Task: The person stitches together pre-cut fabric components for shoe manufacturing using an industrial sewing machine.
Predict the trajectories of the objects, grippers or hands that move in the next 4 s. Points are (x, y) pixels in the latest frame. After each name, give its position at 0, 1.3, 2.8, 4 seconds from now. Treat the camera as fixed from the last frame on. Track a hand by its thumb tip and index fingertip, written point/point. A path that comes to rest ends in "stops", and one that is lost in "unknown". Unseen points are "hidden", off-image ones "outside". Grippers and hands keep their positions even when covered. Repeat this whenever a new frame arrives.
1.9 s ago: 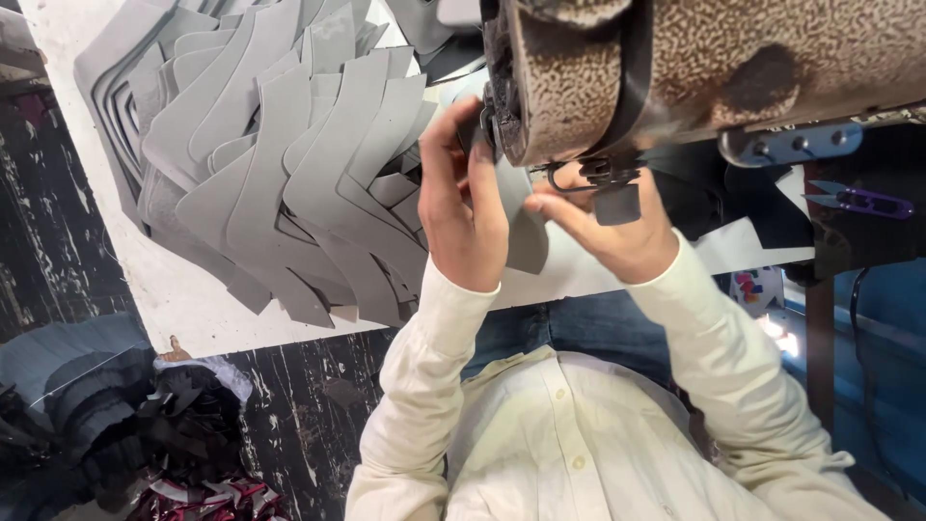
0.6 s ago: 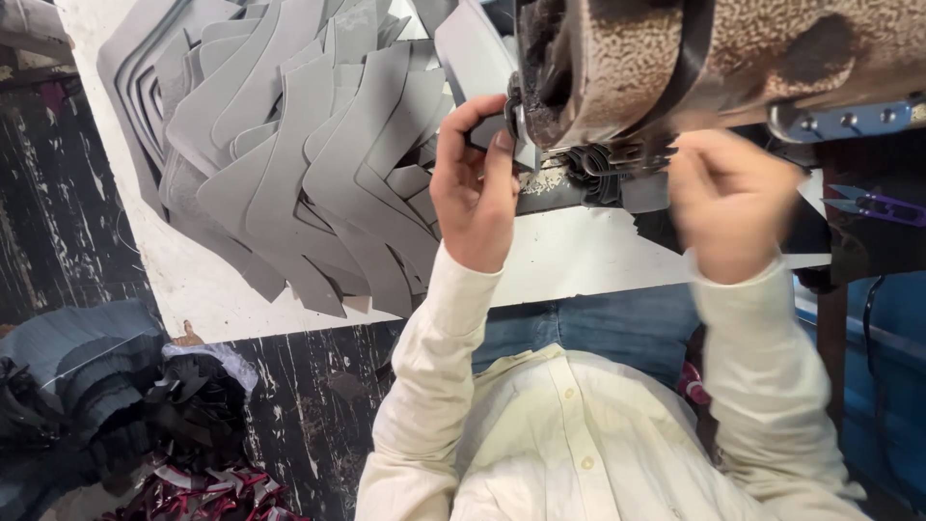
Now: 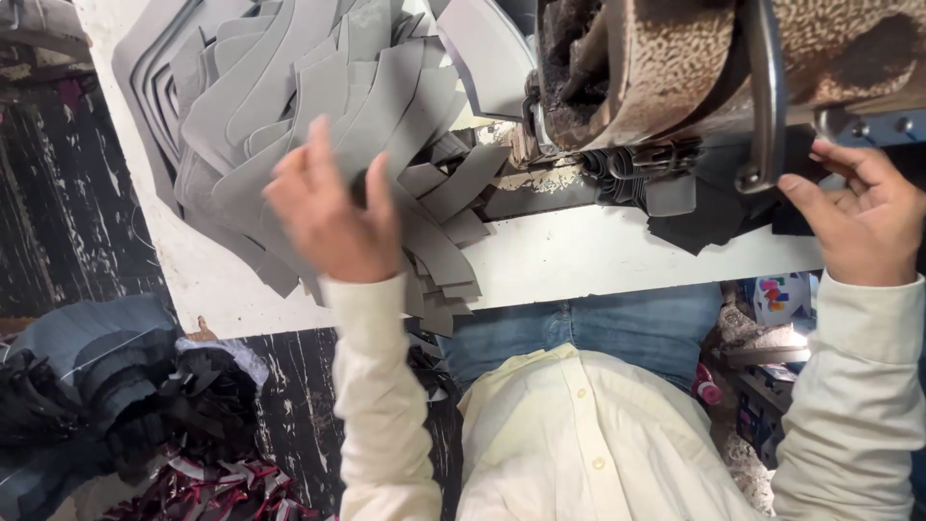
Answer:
gray curved fabric piece: (365, 137) (514, 279) (508, 232) (521, 189)
left hand: (386, 161)/(339, 136) (474, 225)/(508, 202) (508, 142)/(504, 130) (543, 221)/(517, 163)
right hand: (791, 172)/(806, 143) (560, 324)/(550, 325) (516, 288)/(512, 286) (564, 220)/(555, 203)

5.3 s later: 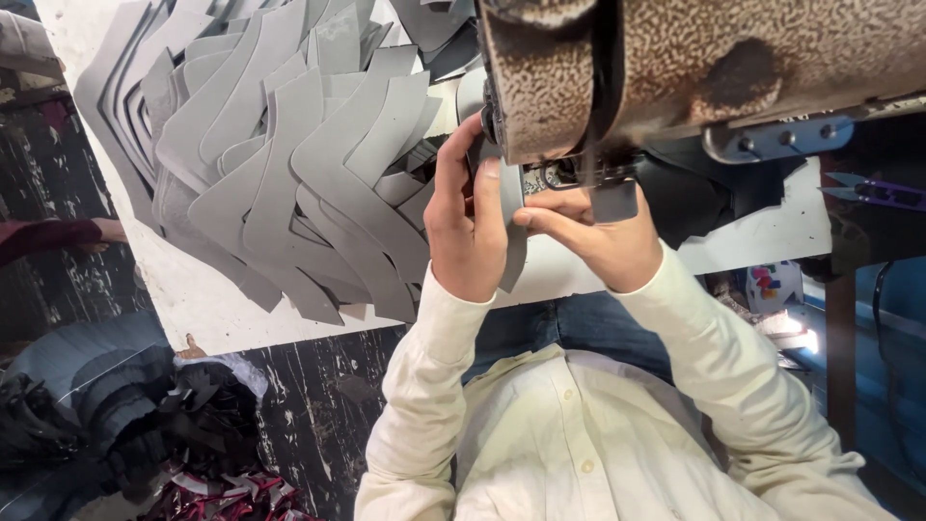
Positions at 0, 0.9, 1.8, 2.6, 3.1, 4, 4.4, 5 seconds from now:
gray curved fabric piece: (508, 185) (487, 161) hidden hidden hidden (452, 98) stops
gray curved fabric piece: (321, 159) (321, 159) (321, 159) (321, 159) (321, 159) (305, 202) (466, 181) (493, 285)
black curved fabric piece: hidden hidden hidden hidden (708, 188) (608, 181) (455, 285) (455, 195)
left hand: (489, 165)/(479, 119) (487, 190)/(476, 137) (484, 153)/(461, 125) (552, 303)/(551, 284) (507, 286)/(510, 273) (255, 251)/(251, 223) (432, 290)/(427, 267) (446, 236)/(477, 197)
right hand: (533, 218)/(524, 208) (525, 195)/(512, 191) outside outside (875, 180)/(865, 179) (607, 217)/(606, 215) (465, 292)/(452, 277) (529, 344)/(521, 337)

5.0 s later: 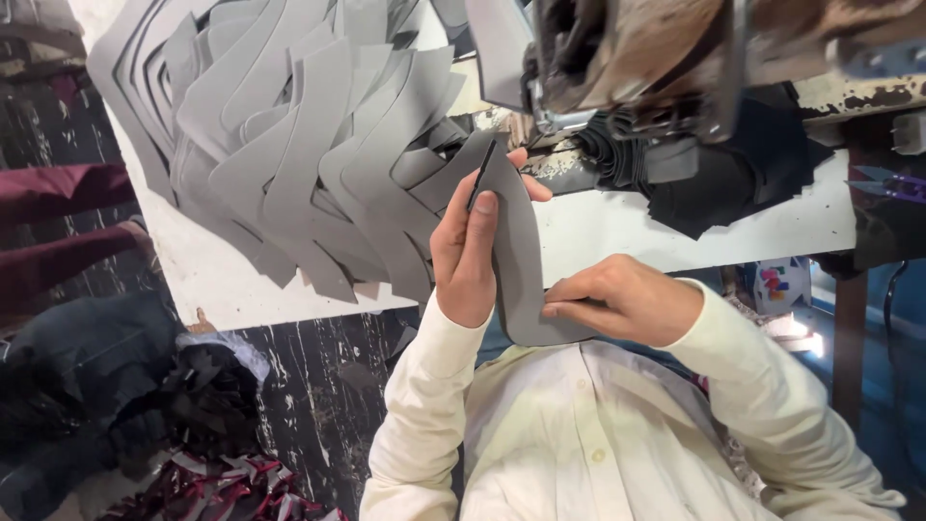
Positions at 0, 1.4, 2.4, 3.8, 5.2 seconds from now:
gray curved fabric piece: (517, 260) (519, 166) (530, 171) (536, 157) (496, 32)
black curved fabric piece: (488, 162) (489, 168) (506, 209) (501, 144) hidden
left hand: (486, 193)/(517, 157) (543, 160)/(517, 117) (553, 203)/(527, 151) (523, 128)/(517, 86) (518, 84)/(516, 48)
right hand: (555, 317)/(547, 311) (532, 262)/(527, 259) (582, 186)/(571, 169) (557, 195)/(545, 189) (797, 90)/(800, 91)

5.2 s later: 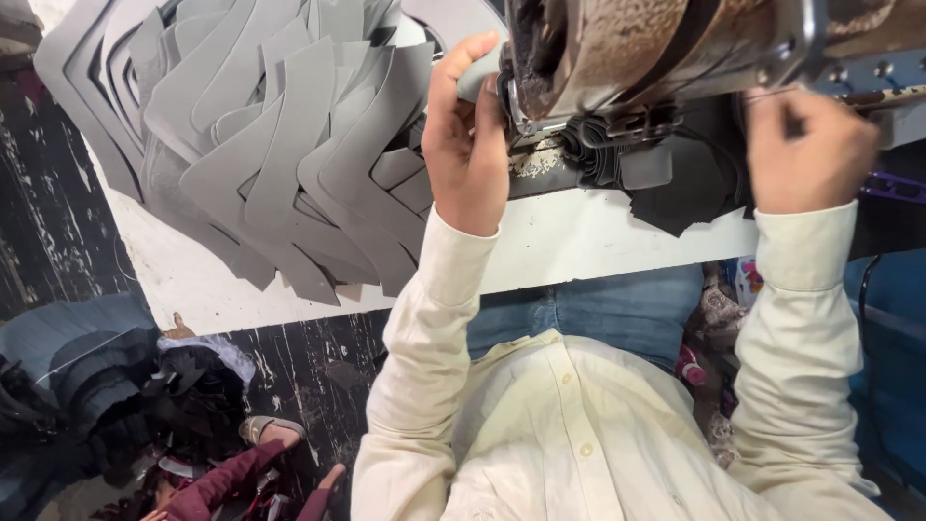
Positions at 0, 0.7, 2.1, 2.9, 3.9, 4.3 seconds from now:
gray curved fabric piece: (324, 171) (343, 162) (446, 196) (508, 234) (499, 154) (513, 200)
black curved fabric piece: (694, 181) (696, 174) (432, 229) (474, 184) (470, 160) (475, 145)
left hand: (487, 86)/(483, 48) (346, 193)/(328, 173) (443, 273)/(449, 256) (497, 194)/(494, 140) (523, 164)/(493, 100) (524, 137)/(497, 85)
right hand: (769, 87)/(772, 88) (719, 124)/(758, 101) (481, 279)/(474, 266) (523, 300)/(513, 297) (519, 259)/(520, 254) (543, 233)/(535, 224)

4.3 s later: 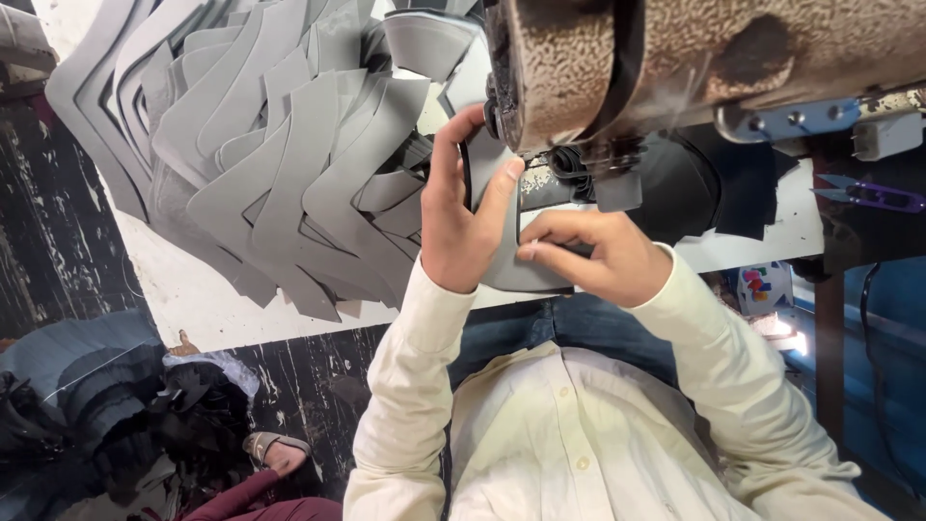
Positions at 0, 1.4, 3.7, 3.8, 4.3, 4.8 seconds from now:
gray curved fabric piece: (501, 232) (505, 189) (445, 84) stops
gray curved fabric piece: hidden hidden (233, 241) (257, 262) (464, 212) (495, 271)
black curved fabric piece: hidden hidden (704, 179) (661, 176) (513, 294) (546, 302)
left hand: (512, 168)/(485, 120) (482, 154)/(473, 115) (240, 291)/(230, 275) (252, 317)/(257, 296) (441, 281)/(448, 262) (476, 230)/(492, 184)
right hand: (534, 257)/(527, 249) (524, 225)/(519, 215) (749, 161)/(749, 158) (680, 198)/(681, 198) (485, 290)/(479, 278) (529, 329)/(519, 324)

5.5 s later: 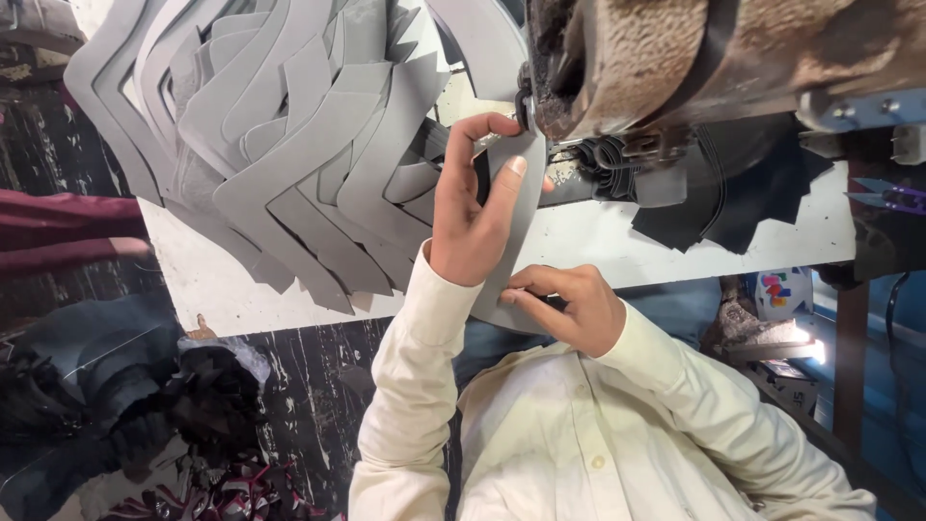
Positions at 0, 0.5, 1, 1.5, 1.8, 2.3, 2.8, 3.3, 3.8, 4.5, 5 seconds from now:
gray curved fabric piece: (514, 224) (516, 176) (525, 179) (539, 182) (550, 163) (536, 180) (515, 148) (498, 71) outside (450, 24) (450, 24)
black curved fabric piece: (482, 174) (488, 166) (496, 186) (513, 216) (559, 193) (494, 164) (484, 170) (461, 64) hidden hidden hidden
stack of gray fabric pieces: (94, 80) (94, 80) (94, 80) (94, 80) (94, 80) (94, 80) (94, 80) (94, 80) (94, 80) (78, 73) (48, 85)
left hand: (519, 167)/(514, 130) (544, 167)/(520, 114) (537, 176)/(518, 122) (539, 202)/(516, 160) (529, 161)/(510, 117) (515, 147)/(509, 106) (509, 174)/(507, 119) (517, 148)/(512, 109) (516, 101)/(514, 77) (109, 102)/(29, 101) (69, 121)/(3, 122)
right hand: (514, 297)/(511, 293) (541, 273)/(537, 267) (564, 238)/(555, 229) (587, 174)/(602, 159) (614, 155)/(613, 127) (555, 204)/(553, 194) (552, 190)/(551, 184) (550, 165)/(543, 161) (573, 162)/(572, 163) (574, 263)/(586, 272) (583, 264)/(597, 271)

